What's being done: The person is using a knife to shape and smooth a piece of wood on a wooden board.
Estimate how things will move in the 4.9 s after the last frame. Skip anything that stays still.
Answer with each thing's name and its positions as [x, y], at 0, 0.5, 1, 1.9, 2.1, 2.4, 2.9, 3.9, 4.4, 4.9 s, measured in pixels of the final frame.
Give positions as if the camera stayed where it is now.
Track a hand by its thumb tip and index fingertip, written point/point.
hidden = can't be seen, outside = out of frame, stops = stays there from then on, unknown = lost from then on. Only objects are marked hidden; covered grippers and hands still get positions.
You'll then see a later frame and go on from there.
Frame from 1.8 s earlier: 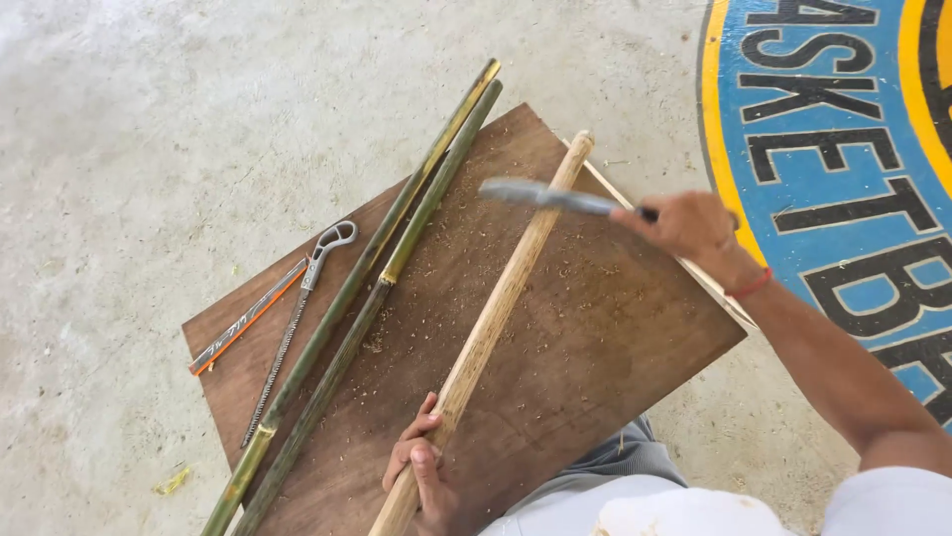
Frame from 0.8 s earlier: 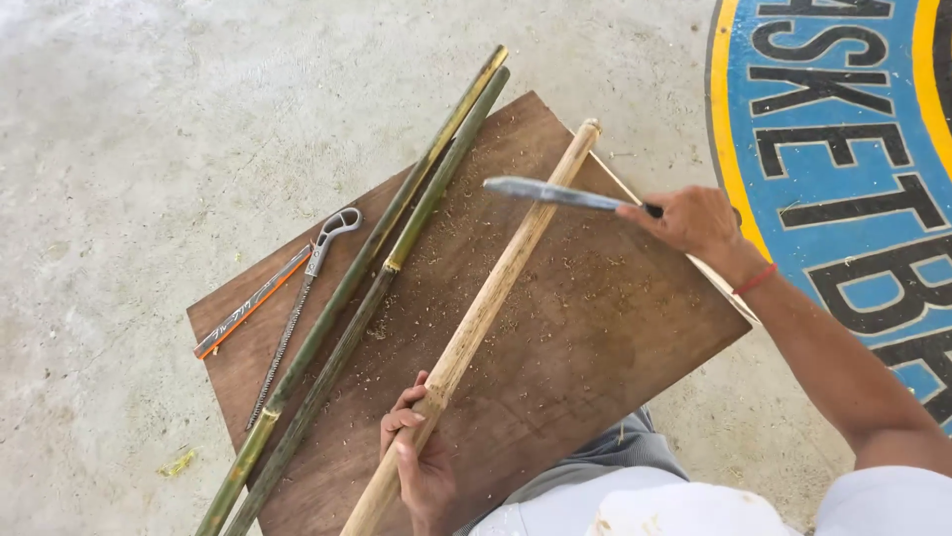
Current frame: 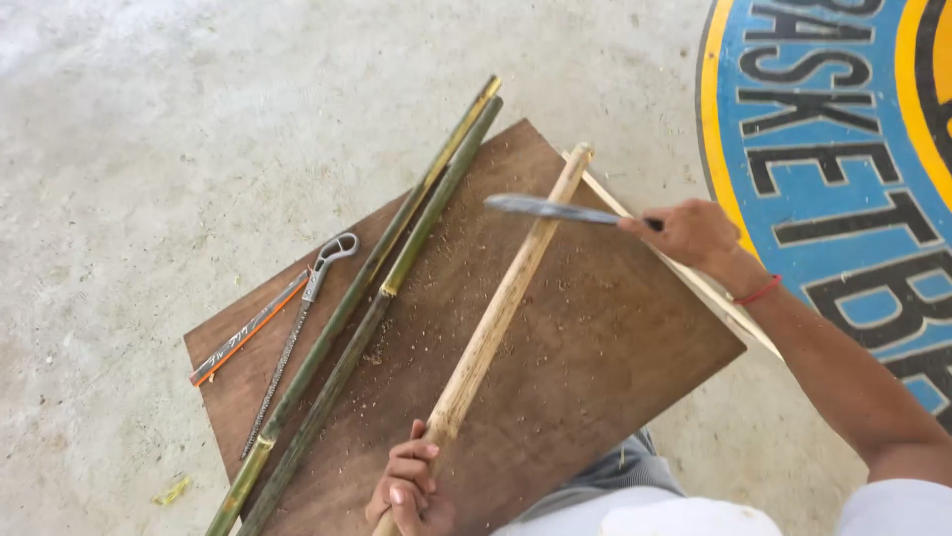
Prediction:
large knife with dark handle: [607, 219] [636, 171] [593, 226] [615, 175] [596, 213] [599, 204] [659, 161] [592, 184] [652, 158] [633, 158]
pale peeled bamboo pole: [445, 421] [444, 418] [441, 419] [426, 433] [424, 435] [425, 430] [424, 438] [436, 420] [429, 433] [450, 437]
left hand: [391, 481]/[421, 495] [391, 485]/[415, 502] [392, 484]/[417, 501] [357, 493]/[394, 507] [356, 489]/[390, 507] [356, 489]/[393, 506] [358, 484]/[393, 496] [388, 494]/[416, 497] [384, 503]/[409, 504] [430, 511]/[440, 513]
right hand: [629, 216]/[648, 213] [644, 191]/[661, 204] [612, 235]/[635, 225] [628, 194]/[647, 197] [614, 233]/[641, 229] [614, 224]/[644, 220] [674, 173]/[696, 184] [609, 198]/[640, 208] [652, 184]/[681, 211] [645, 175]/[669, 194]

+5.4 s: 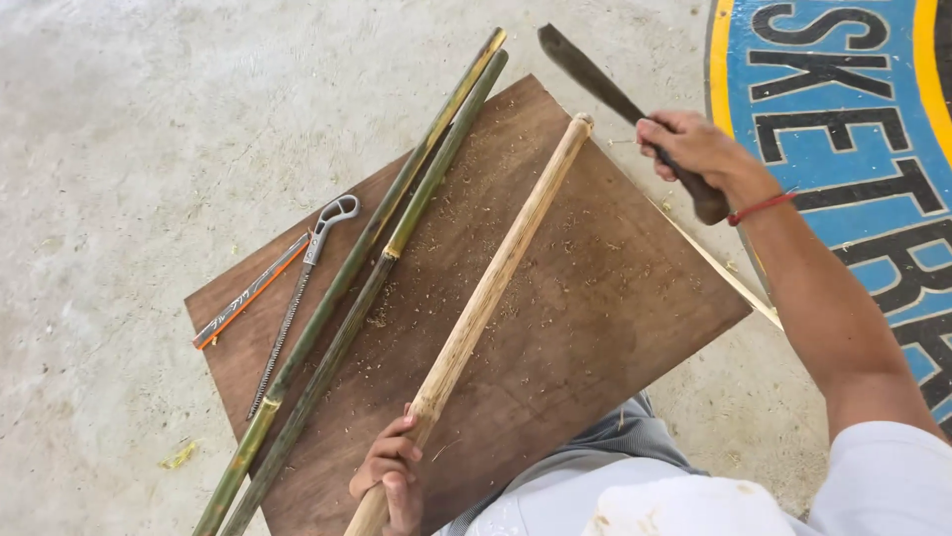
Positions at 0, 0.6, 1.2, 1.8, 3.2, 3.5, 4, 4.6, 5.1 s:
large knife with dark handle: [634, 116] [619, 133] [624, 121] [618, 126] [627, 138] [627, 131] [603, 150] [629, 131] [596, 169]
pale peeled bamboo pole: [425, 408] [423, 409] [427, 406] [414, 405] [443, 428] [447, 422] [449, 415] [448, 416] [420, 401]
left hand: [390, 481]/[408, 477] [383, 479]/[403, 478] [390, 482]/[413, 480] [354, 467]/[381, 473] [430, 500]/[437, 496] [432, 497]/[439, 498] [434, 491]/[440, 490] [432, 499]/[436, 495] [381, 467]/[401, 470]
right hand: [642, 123]/[638, 144] [621, 140]/[628, 157] [623, 139]/[622, 148] [617, 143]/[622, 156] [628, 142]/[632, 157] [627, 140]/[630, 153] [608, 165]/[607, 175] [629, 142]/[631, 156] [608, 182]/[617, 178]

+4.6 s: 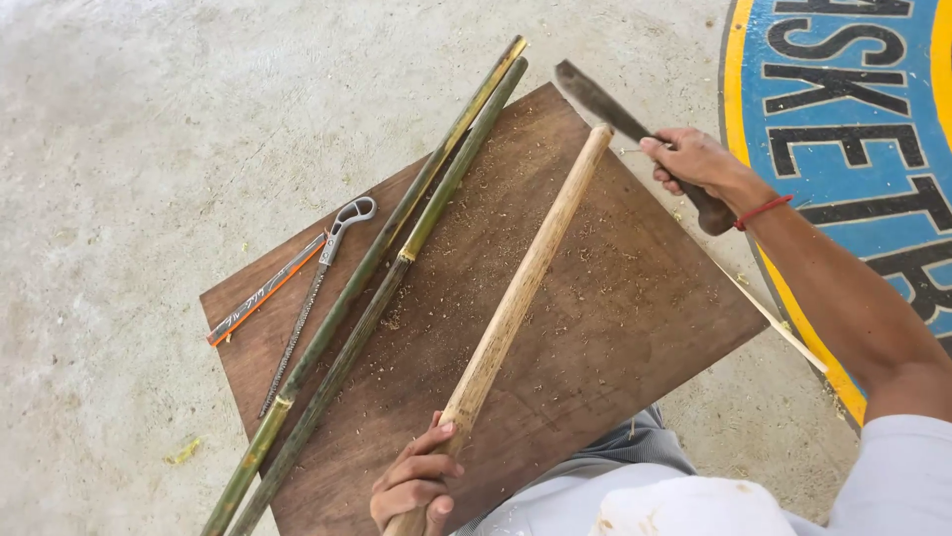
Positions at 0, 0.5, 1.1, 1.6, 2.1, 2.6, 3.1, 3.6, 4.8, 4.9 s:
large knife with dark handle: [643, 137] [609, 174] [607, 179] [612, 195] [642, 130] [624, 132] [715, 128] [635, 129] [604, 197] [644, 143]
pale peeled bamboo pole: [458, 417] [430, 401] [415, 394] [424, 392] [439, 379] [436, 386] [421, 400] [425, 375] stops
left hand: [442, 500]/[445, 496] [391, 466]/[410, 470] [355, 440]/[383, 450] [360, 435]/[387, 446] [382, 433]/[401, 443] [384, 439]/[409, 445] [350, 445]/[381, 453] [358, 434]/[389, 430] [378, 445]/[366, 441] [386, 438]/[372, 437]
right hand: [643, 148]/[644, 162] [621, 187]/[630, 184] [622, 192]/[654, 198] [625, 201]/[649, 205] [643, 145]/[656, 155] [631, 138]/[643, 142] [722, 140]/[737, 168] [642, 136]/[662, 153] [617, 202]/[636, 205] [640, 163]/[660, 175]

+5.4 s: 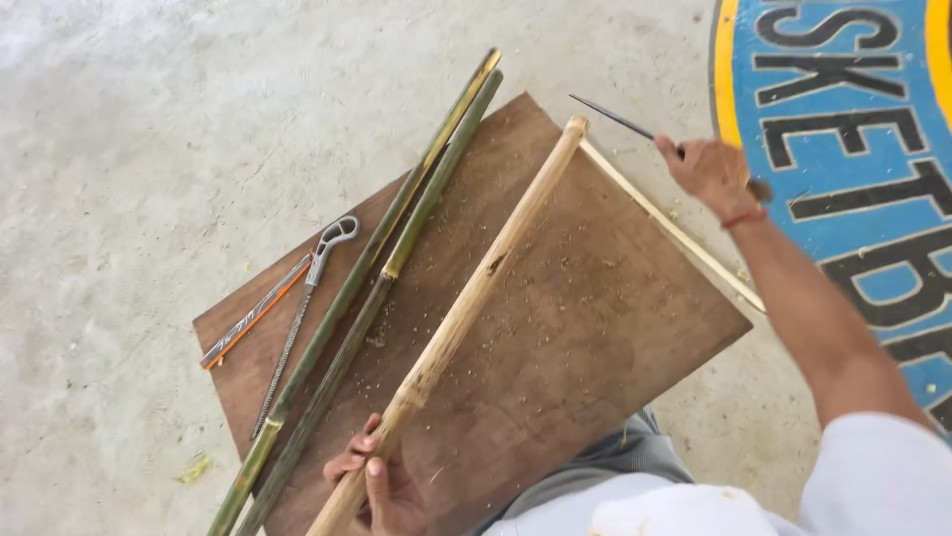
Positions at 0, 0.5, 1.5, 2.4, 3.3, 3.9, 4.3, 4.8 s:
large knife with dark handle: [652, 137] [621, 175] [620, 136] [625, 138] [664, 170] [619, 148] [646, 157] [625, 195]
pale peeled bamboo pole: [412, 395] [384, 399] [399, 383] [398, 393] [403, 389] [395, 390] [392, 390] [397, 400]
left hand: [379, 455]/[363, 455] [326, 447]/[350, 430] [566, 205]/[549, 181] [564, 204]/[547, 182] [572, 205]/[554, 185] [567, 200]/[548, 177] [565, 202]/[545, 178] [473, 327]/[454, 295]
right hand: [662, 138]/[688, 163] [627, 186]/[659, 200] [626, 136]/[650, 184] [634, 143]/[656, 194] [661, 164]/[679, 190] [634, 150]/[647, 198] [656, 168]/[677, 213] [631, 202]/[662, 213]

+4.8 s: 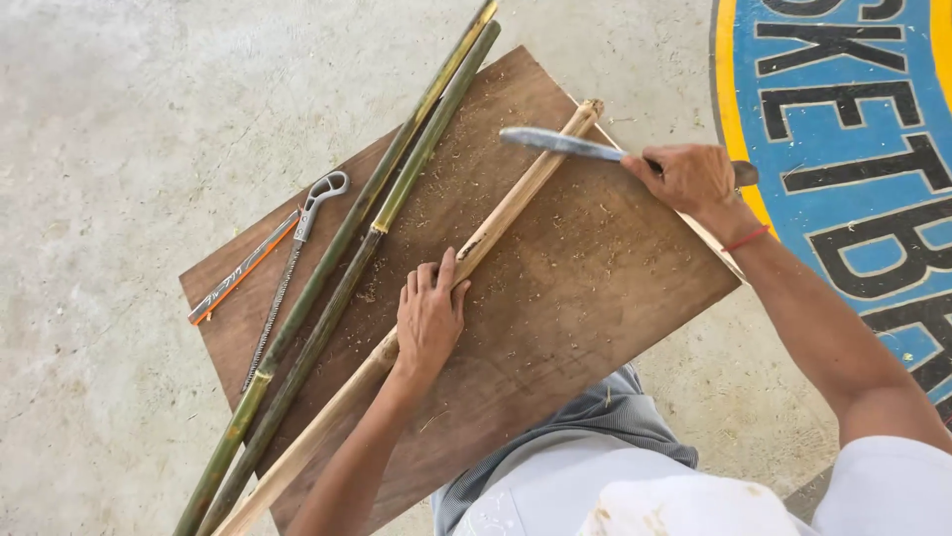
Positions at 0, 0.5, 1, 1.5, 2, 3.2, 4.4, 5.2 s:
large knife with dark handle: [617, 155] [599, 159] [655, 94] [663, 120] [606, 144] [617, 131] [615, 135] [651, 111]
pale peeled bamboo pole: [387, 353] [392, 353] [400, 349] [410, 356] [405, 358] [403, 340] [404, 344] [406, 329]
left hand: [464, 283]/[444, 250] [470, 280]/[453, 250] [475, 283]/[459, 251] [451, 329]/[431, 303] [447, 323]/[433, 290] [448, 322]/[427, 284] [453, 300]/[433, 264] [458, 301]/[435, 261]
right hand: [623, 161]/[654, 174] [613, 152]/[622, 149] [656, 111]/[687, 138] [665, 130]/[686, 158] [607, 150]/[640, 166] [614, 156]/[642, 168] [617, 139]/[643, 152] [640, 121]/[657, 143]

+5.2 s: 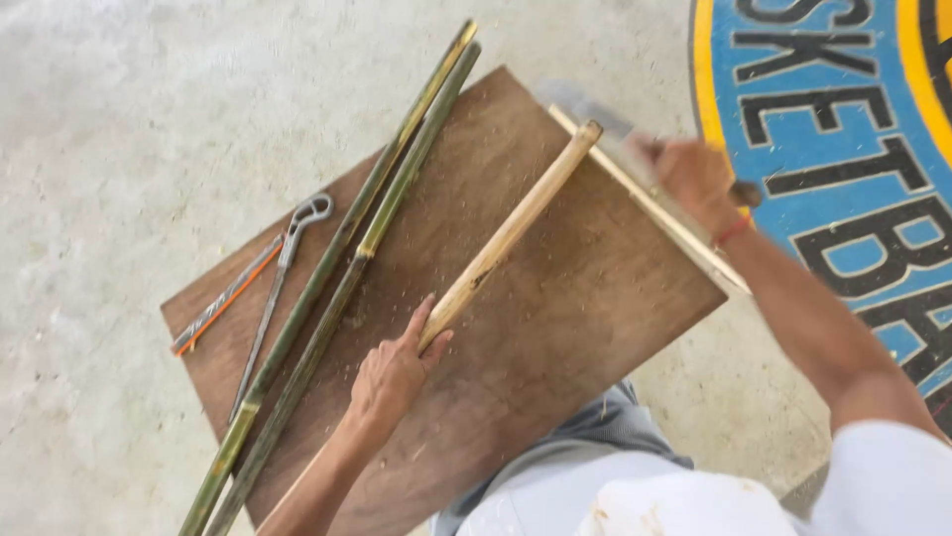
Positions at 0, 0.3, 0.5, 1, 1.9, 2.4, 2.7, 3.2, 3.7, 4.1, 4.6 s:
large knife with dark handle: [635, 141] [591, 163] [645, 160] [573, 165] [669, 109] [621, 134] [593, 173] [653, 124] [491, 166] [497, 140] [501, 147]
pale peeled bamboo pole: [397, 372] [395, 387] [399, 400] [395, 381] [389, 382] [382, 395] [388, 392] [394, 346] [351, 305] [362, 277] [322, 388]
left hand: [449, 342]/[425, 299] [447, 342]/[421, 300] [444, 349]/[422, 306] [443, 345]/[419, 304] [441, 351]/[421, 313] [435, 358]/[412, 319] [440, 350]/[413, 304] [441, 327]/[416, 280] [420, 280]/[417, 240] [323, 438]/[340, 398] [205, 530]/[245, 501]
right hand: [625, 153]/[643, 171] [604, 167]/[631, 182] [654, 151]/[688, 190] [578, 174]/[615, 188] [651, 146]/[680, 168] [625, 146]/[664, 177] [597, 182]/[624, 193] [656, 140]/[677, 164] [508, 207]/[515, 178] [491, 199]/[508, 171] [497, 195]/[498, 153]

